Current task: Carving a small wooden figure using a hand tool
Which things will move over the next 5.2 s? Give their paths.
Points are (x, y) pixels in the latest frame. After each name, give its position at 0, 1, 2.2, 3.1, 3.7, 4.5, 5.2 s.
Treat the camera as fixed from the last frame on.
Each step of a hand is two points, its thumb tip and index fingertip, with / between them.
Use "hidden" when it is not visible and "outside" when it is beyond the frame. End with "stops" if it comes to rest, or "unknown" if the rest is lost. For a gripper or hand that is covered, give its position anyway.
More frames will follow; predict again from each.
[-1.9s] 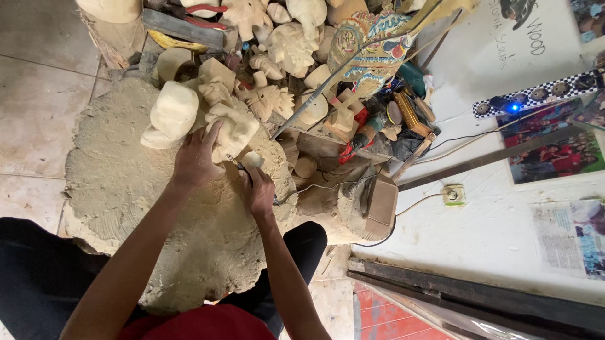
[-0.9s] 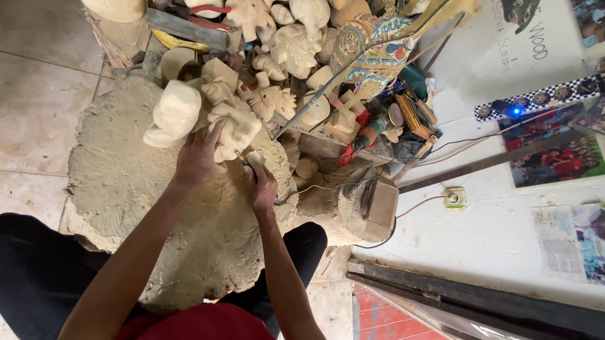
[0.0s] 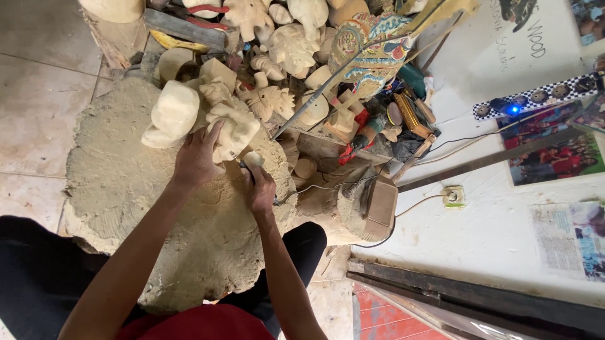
left hand: (221, 166)/(222, 119) (220, 166)/(220, 118) (228, 173)/(219, 132) (227, 165)/(224, 132) stops

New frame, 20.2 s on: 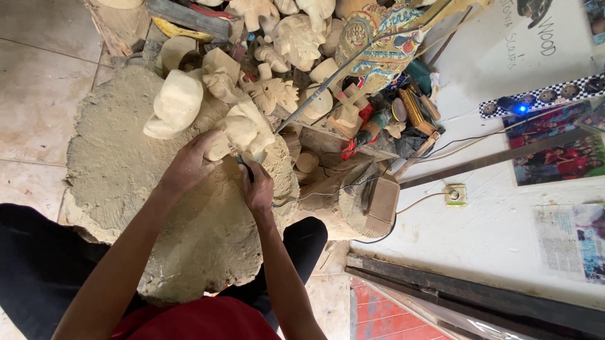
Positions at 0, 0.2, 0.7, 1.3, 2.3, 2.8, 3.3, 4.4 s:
right hand: (238, 165)/(243, 173) (239, 164)/(246, 173) (239, 166)/(243, 169) (238, 166)/(241, 168) (236, 167)/(241, 174) (233, 169)/(240, 174) (232, 171)/(238, 176) (237, 164)/(242, 157)

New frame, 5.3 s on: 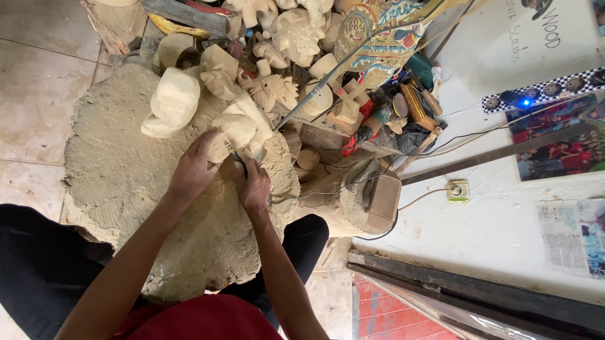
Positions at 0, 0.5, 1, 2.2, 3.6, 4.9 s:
pale carved wooden figure: (240, 128) (241, 129) (240, 129) (238, 128) (237, 126) (240, 142)
corded rotary carving tool: (242, 165) (239, 173) (243, 168) (242, 174) (250, 170) (265, 163)
left hand: (221, 162)/(219, 131) (221, 163)/(219, 131) (221, 163)/(219, 131) (222, 163)/(215, 130) (227, 163)/(214, 124) (247, 160)/(249, 121)
right hand: (234, 162)/(238, 157) (230, 168)/(231, 161) (234, 163)/(237, 160) (230, 167)/(233, 169) (242, 167)/(242, 164) (262, 159)/(260, 154)

